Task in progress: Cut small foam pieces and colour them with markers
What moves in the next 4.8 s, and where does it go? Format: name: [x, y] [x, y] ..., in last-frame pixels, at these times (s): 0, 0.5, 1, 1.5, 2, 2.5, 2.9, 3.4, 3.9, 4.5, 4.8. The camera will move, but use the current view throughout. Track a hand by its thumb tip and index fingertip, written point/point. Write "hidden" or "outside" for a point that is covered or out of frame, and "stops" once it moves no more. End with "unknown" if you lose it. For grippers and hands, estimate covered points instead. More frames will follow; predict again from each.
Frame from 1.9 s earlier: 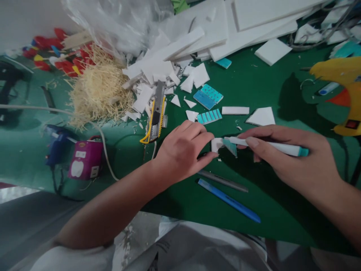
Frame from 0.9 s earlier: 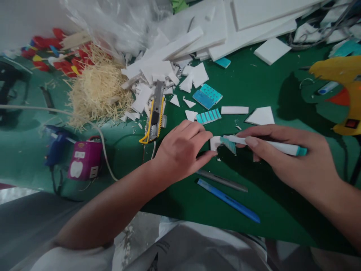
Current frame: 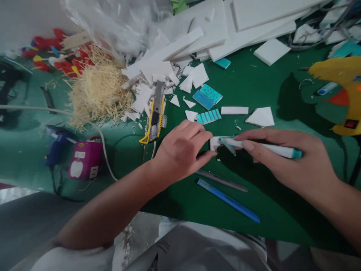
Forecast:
white marker with teal end: [262, 148] [263, 147] [266, 147] [266, 146] [263, 149] [260, 146] [267, 151] [273, 143] stops
left hand: [213, 148]/[209, 139] [213, 148]/[209, 140] [213, 148]/[210, 138] [212, 148]/[210, 136] [213, 148]/[210, 139] [213, 148]/[210, 139] [212, 147]/[210, 139] [219, 154]/[219, 121] [216, 150]/[217, 119] [208, 148]/[216, 123] [208, 146]/[215, 123]
right hand: [240, 143]/[237, 148] [240, 142]/[237, 146] [241, 140]/[239, 142] [242, 140]/[240, 140] [239, 142]/[235, 145] [241, 142]/[238, 144] [241, 141]/[241, 150] [248, 134]/[245, 138] [247, 133]/[245, 138] [246, 135]/[243, 139] [246, 136]/[243, 141]

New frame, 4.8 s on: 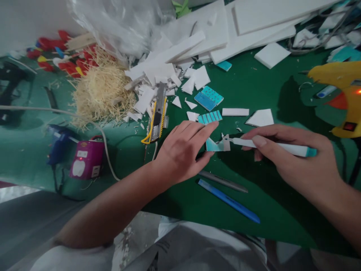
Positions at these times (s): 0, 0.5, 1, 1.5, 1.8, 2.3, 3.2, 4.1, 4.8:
notched foam piece, white and teal: [218, 147] [218, 146] [213, 139] [220, 147] stops
white marker with teal end: [272, 147] [272, 152] [273, 149] [273, 148] [277, 149] [278, 150] [273, 149] [272, 148] [277, 153]
left hand: [209, 146]/[216, 124] [210, 146]/[216, 125] [210, 146]/[215, 124] [211, 147]/[226, 135] [209, 148]/[221, 129] [211, 146]/[217, 125] stops
right hand: [247, 137]/[244, 142] [244, 140]/[243, 149] [246, 138]/[244, 143] [247, 138]/[244, 142] [251, 138]/[248, 144] [251, 138]/[248, 144] [248, 140]/[245, 148] [247, 138]/[245, 145] [252, 141]/[249, 152]

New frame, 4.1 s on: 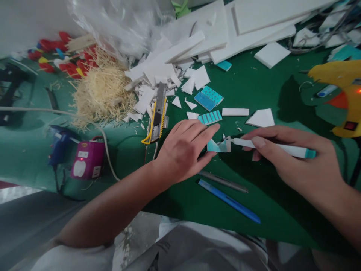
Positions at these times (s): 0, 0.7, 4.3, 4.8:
white marker with teal end: [272, 148] [277, 153] [281, 152] [281, 154]
right hand: [247, 137]/[245, 145] [252, 141]/[249, 152] [257, 142]/[251, 149] [255, 141]/[251, 147]

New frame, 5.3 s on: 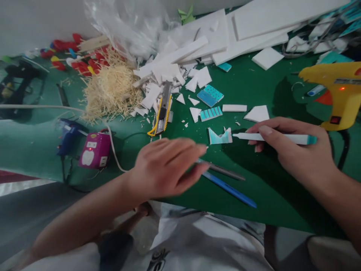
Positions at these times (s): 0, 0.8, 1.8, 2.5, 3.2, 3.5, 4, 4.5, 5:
white marker with teal end: [275, 138] [269, 139] [270, 139] [268, 134] [271, 137] [270, 133] [272, 137] stops

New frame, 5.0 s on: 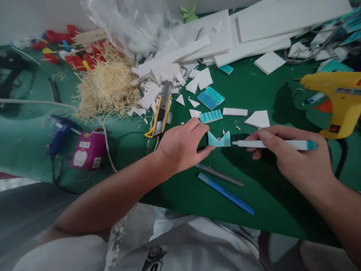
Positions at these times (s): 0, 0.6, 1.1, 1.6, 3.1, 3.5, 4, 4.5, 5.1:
white marker with teal end: [274, 145] [271, 140] [270, 140] [278, 142] [293, 132] [278, 141] [260, 149] [250, 152] [254, 161]
clear marker cap: [169, 118] [169, 118] [169, 118] [169, 118] [169, 120] [190, 130] [207, 136] [212, 148] [219, 157]
left hand: [209, 144]/[205, 133] [208, 144]/[205, 133] [208, 144]/[204, 133] [204, 142]/[208, 129] [163, 125]/[166, 117] [184, 137]/[192, 126] [205, 144]/[216, 135] [214, 153]/[224, 145] [222, 161]/[233, 155]
right hand: [254, 131]/[248, 142] [253, 131]/[246, 139] [253, 130]/[246, 139] [258, 129]/[251, 139] [281, 122]/[270, 116] [260, 135]/[254, 132] [245, 154]/[237, 144] [241, 157]/[233, 151] [244, 164]/[238, 162]

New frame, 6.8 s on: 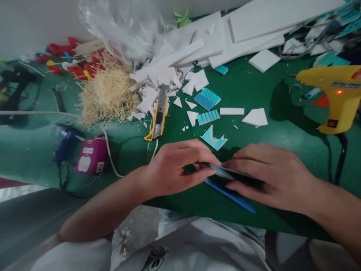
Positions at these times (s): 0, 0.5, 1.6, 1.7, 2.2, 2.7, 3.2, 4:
grey marker: [237, 177] [243, 168] [251, 144] [259, 135] [260, 149] [284, 147] [280, 146] [276, 145]
translucent teal-tinted marker cap: [214, 168] [222, 167] [181, 136] [182, 137] [183, 140] [185, 143] [187, 147] [212, 168]
left hand: [212, 165]/[216, 166] [224, 171]/[225, 172] [182, 135]/[183, 135] [182, 137]/[182, 137] [198, 146]/[197, 142] [217, 149]/[202, 134] [200, 138]/[198, 135] [212, 168]/[204, 166]
right hand: [229, 180]/[226, 168] [238, 166]/[230, 160] [252, 146]/[239, 123] [257, 143]/[242, 125] [254, 140]/[246, 135] [246, 136]/[250, 133] [240, 135]/[242, 135] [248, 137]/[241, 129]

